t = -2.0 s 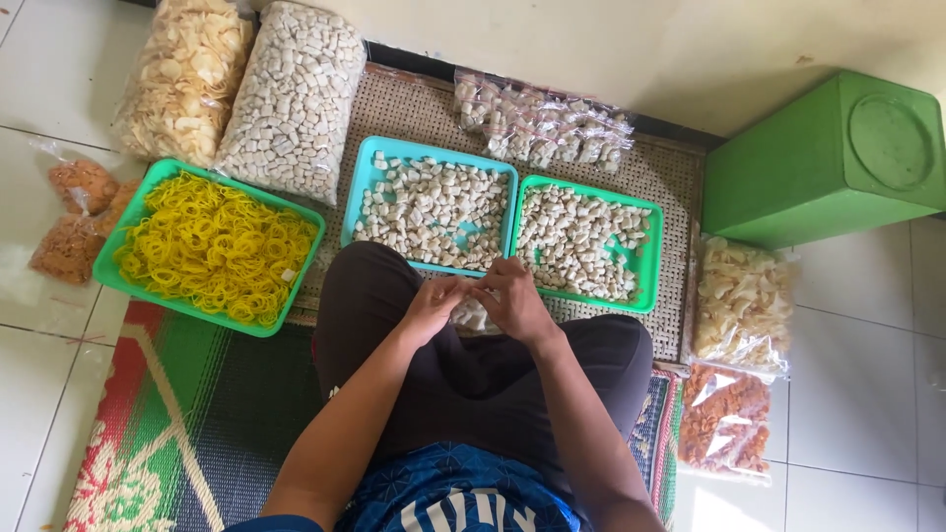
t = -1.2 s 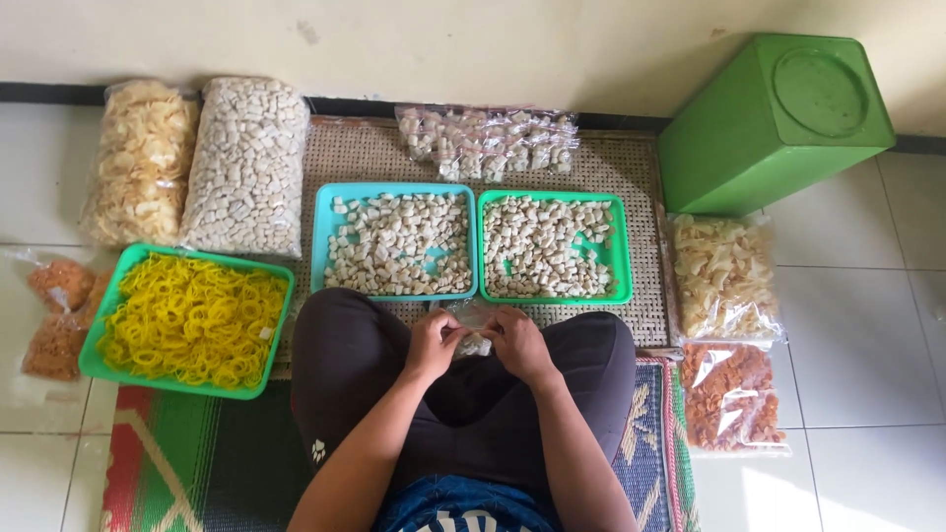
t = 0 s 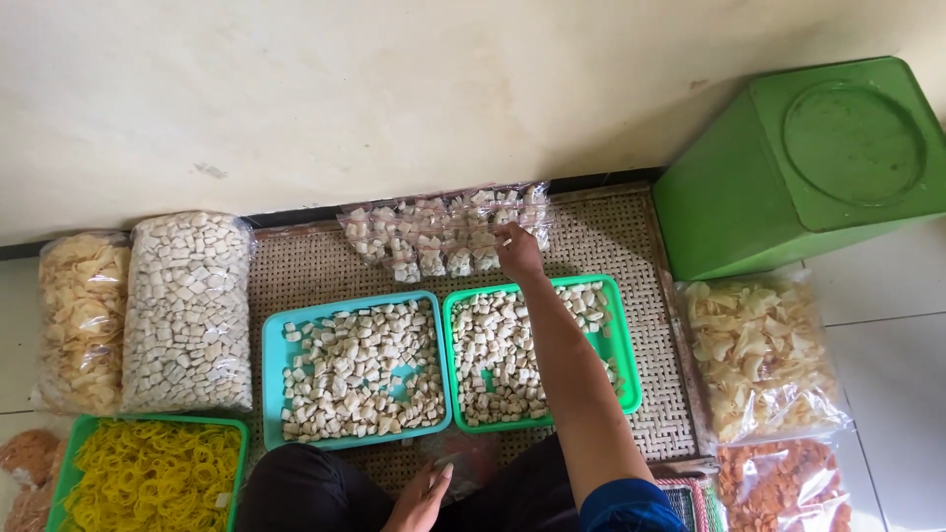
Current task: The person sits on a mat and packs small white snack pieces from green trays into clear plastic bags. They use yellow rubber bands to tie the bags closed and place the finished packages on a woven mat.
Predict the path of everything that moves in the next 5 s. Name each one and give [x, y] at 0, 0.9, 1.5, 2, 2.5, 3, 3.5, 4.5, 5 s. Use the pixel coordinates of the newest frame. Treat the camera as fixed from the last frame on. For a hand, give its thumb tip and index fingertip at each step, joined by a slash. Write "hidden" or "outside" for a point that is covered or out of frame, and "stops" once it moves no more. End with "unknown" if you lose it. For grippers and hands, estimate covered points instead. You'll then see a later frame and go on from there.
stack of empty clear plastic bags: [464, 455] [454, 472] [444, 487] [443, 497] [447, 503] [457, 470] [453, 480] [447, 459] [447, 459]
small clear plastic bag: hidden hidden hidden hidden hidden [397, 467] [399, 479] [420, 496] [428, 491]
left hand: [452, 461]/[433, 462] [445, 469]/[450, 472] [423, 474]/[415, 465] [438, 489]/[431, 483] [443, 496]/[438, 490] [383, 469]/[388, 467] [399, 474]/[395, 469] [436, 487]/[433, 483] [435, 492]/[430, 493]
right hand: [499, 244]/[496, 230] [456, 486]/[456, 446] [449, 493]/[454, 485] [439, 502]/[431, 498] [431, 515]/[432, 504] [468, 465]/[470, 460] [468, 465]/[470, 452] [426, 525]/[429, 512] [441, 511]/[443, 501]

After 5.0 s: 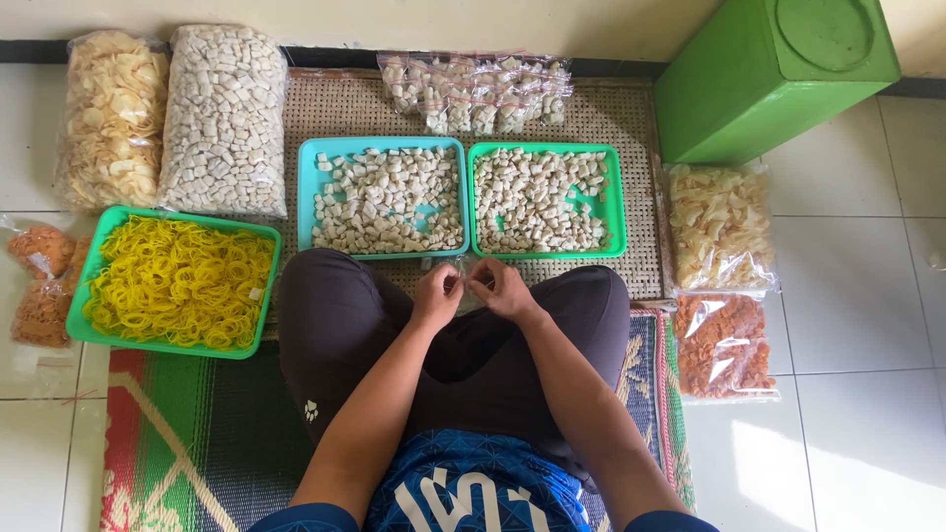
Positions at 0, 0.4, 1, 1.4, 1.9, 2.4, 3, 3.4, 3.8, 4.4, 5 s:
small clear plastic bag: [458, 273] [462, 271] [466, 286] [468, 280] [467, 295] [462, 312] [463, 317] [465, 293] [445, 290] [453, 283] [458, 285]
small white snack piece: hidden hidden hidden hidden hidden hidden hidden hidden hidden [531, 199] [473, 249]
left hand: [462, 279]/[458, 280] [462, 284]/[456, 287] [474, 284]/[471, 284] [466, 281]/[461, 288] [475, 284]/[467, 300] [476, 290]/[471, 314] [486, 298]/[472, 322] [477, 278]/[476, 298] [434, 249]/[464, 277] [461, 244]/[472, 277] [449, 249]/[475, 286]
right hand: [471, 284]/[472, 279] [477, 278]/[480, 273] [473, 284]/[477, 286] [474, 282]/[470, 275] [467, 311]/[460, 298] [456, 334]/[452, 326] [447, 334]/[458, 325] [468, 279]/[461, 272] [546, 202]/[538, 187] [527, 207]/[527, 202] [482, 250]/[473, 242]

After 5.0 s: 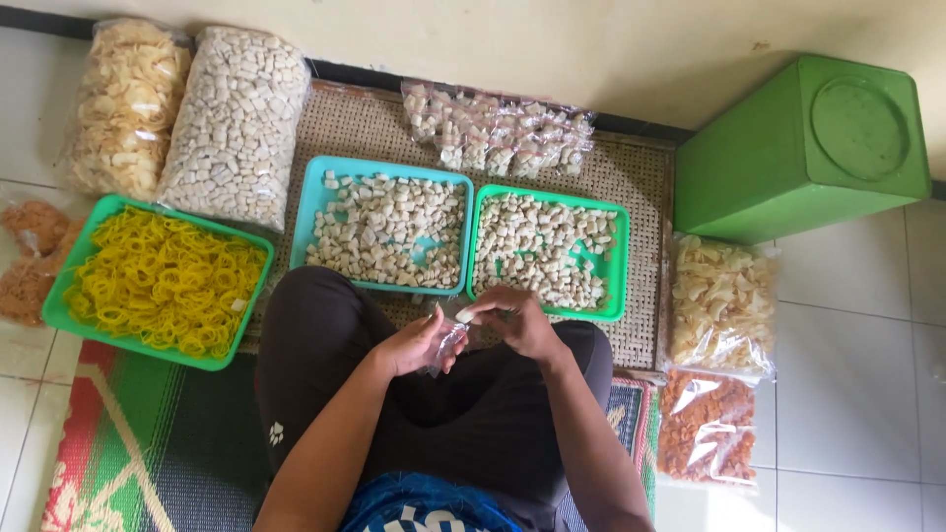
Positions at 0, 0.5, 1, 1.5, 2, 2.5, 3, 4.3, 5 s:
small clear plastic bag: [445, 341] [429, 377] [428, 372] [445, 359] [450, 340] [451, 343] [440, 321] [279, 310] [290, 306]
left hand: [441, 304]/[462, 343] [455, 329]/[456, 361] [453, 322]/[465, 344] [460, 337]/[463, 343] [461, 341]/[456, 318] [458, 347]/[451, 341] [436, 316]/[442, 317] [279, 308]/[279, 308] [304, 328]/[292, 305]
right hand: [473, 316]/[465, 308] [448, 360]/[436, 364] [428, 375]/[436, 346] [467, 346]/[461, 331] [470, 336]/[463, 320] [470, 341]/[460, 334] [510, 297]/[515, 293] [485, 329]/[489, 320] [481, 332]/[486, 324]

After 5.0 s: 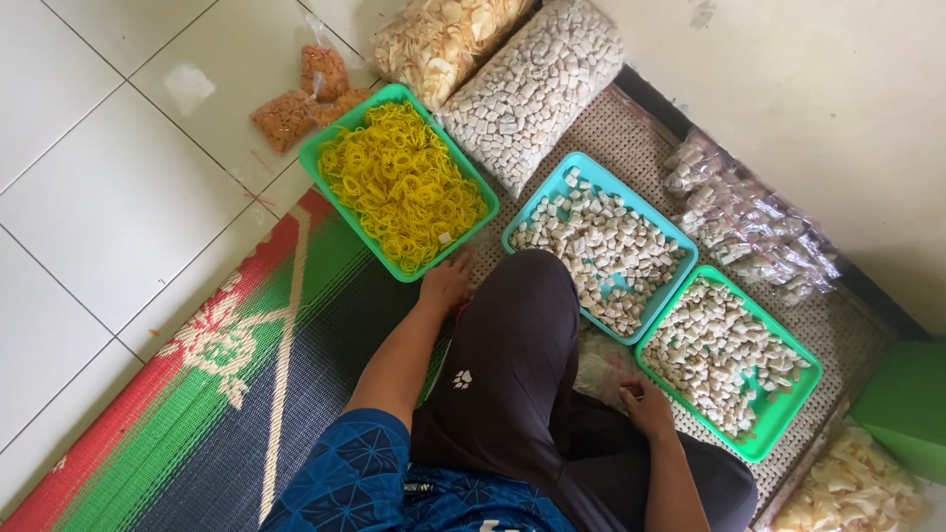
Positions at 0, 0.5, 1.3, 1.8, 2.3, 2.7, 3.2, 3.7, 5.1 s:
stack of empty clear plastic bags: [606, 368] [606, 368] [606, 368] [607, 364] [615, 382] [616, 384] [618, 385] [625, 392] [636, 390]
left hand: [469, 285]/[471, 260] [472, 282]/[469, 263] [640, 337]/[633, 333] [597, 389]/[604, 383] [618, 377]/[614, 372] [610, 373]/[607, 369] [612, 375]/[606, 376] [617, 376]/[613, 377] [618, 383]/[602, 390]
right hand: [617, 389]/[622, 384] [617, 384]/[620, 378] [669, 383]/[668, 373] [619, 395]/[623, 394] [623, 391]/[622, 388] [617, 393]/[618, 391] [622, 398]/[618, 396] [633, 400]/[629, 393] [640, 402]/[643, 391]

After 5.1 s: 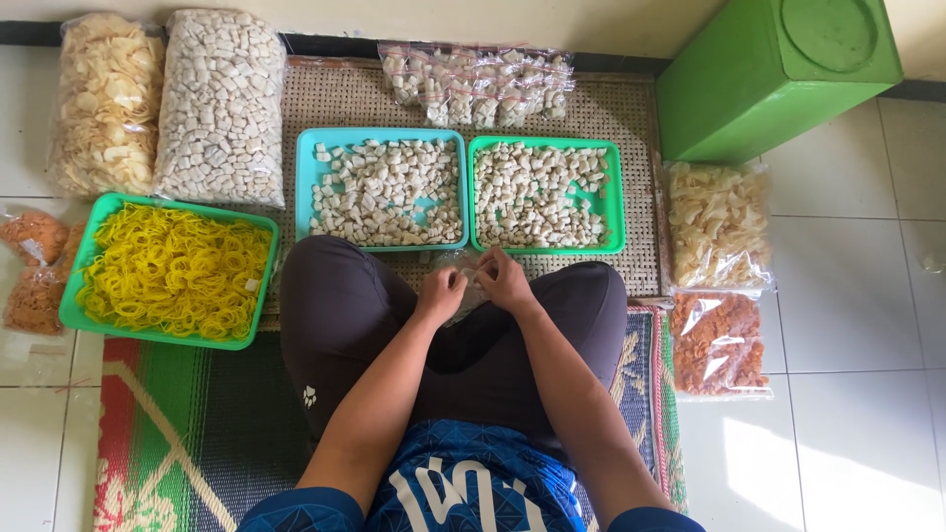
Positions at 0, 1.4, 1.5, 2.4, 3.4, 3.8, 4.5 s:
small clear plastic bag: [464, 266] [465, 300] [463, 302] [462, 289] [447, 268] [451, 271] [455, 298]
left hand: [461, 275]/[455, 290] [486, 260]/[494, 292] [476, 258]/[483, 289] [480, 278]/[478, 291] [428, 230]/[469, 259] [440, 237]/[470, 265] [460, 267]/[474, 297]
right hand: [483, 275]/[479, 265] [469, 297]/[470, 286] [469, 298]/[470, 287] [490, 273]/[475, 260] [538, 246]/[536, 247] [509, 216]/[503, 215] [461, 299]/[464, 289]

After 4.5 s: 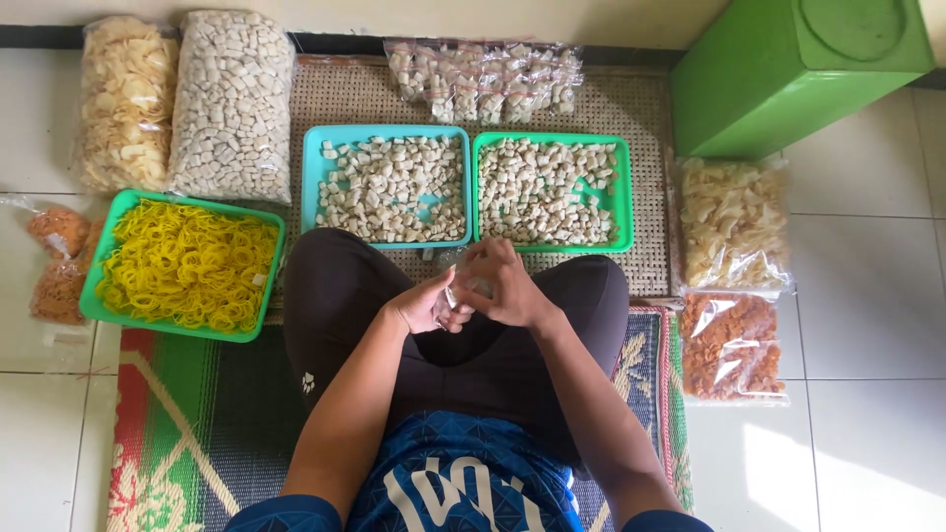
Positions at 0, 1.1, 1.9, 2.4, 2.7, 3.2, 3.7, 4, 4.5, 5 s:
small clear plastic bag: [449, 296] [412, 435] [448, 388] [423, 219] [447, 145] [440, 100] [430, 48] [428, 75] [441, 112] [434, 116]
small white snack pieces: hidden [454, 412] [495, 328] [543, 173] [481, 143] [430, 117] [422, 63] [421, 94] [425, 133] hidden
small white snack pieces: hidden hidden hidden hidden hidden hidden hidden [543, 165] [505, 52] [448, 54]
left hand: [456, 265]/[471, 295] [443, 392]/[447, 426] [465, 403]/[499, 362] [530, 234]/[549, 197] [451, 171]/[482, 151] [449, 95]/[476, 97] [434, 10]/[473, 46] [431, 22]/[472, 73] [455, 98]/[479, 108] [457, 113]/[480, 125]
right hand: [454, 297]/[458, 287] [416, 429]/[421, 420] [430, 384]/[451, 411] [465, 250]/[446, 200] [477, 164]/[432, 148] [535, 178]/[529, 171] [557, 222]/[554, 215] [534, 177]/[537, 165] [506, 65]/[499, 38] [452, 65]/[440, 34]

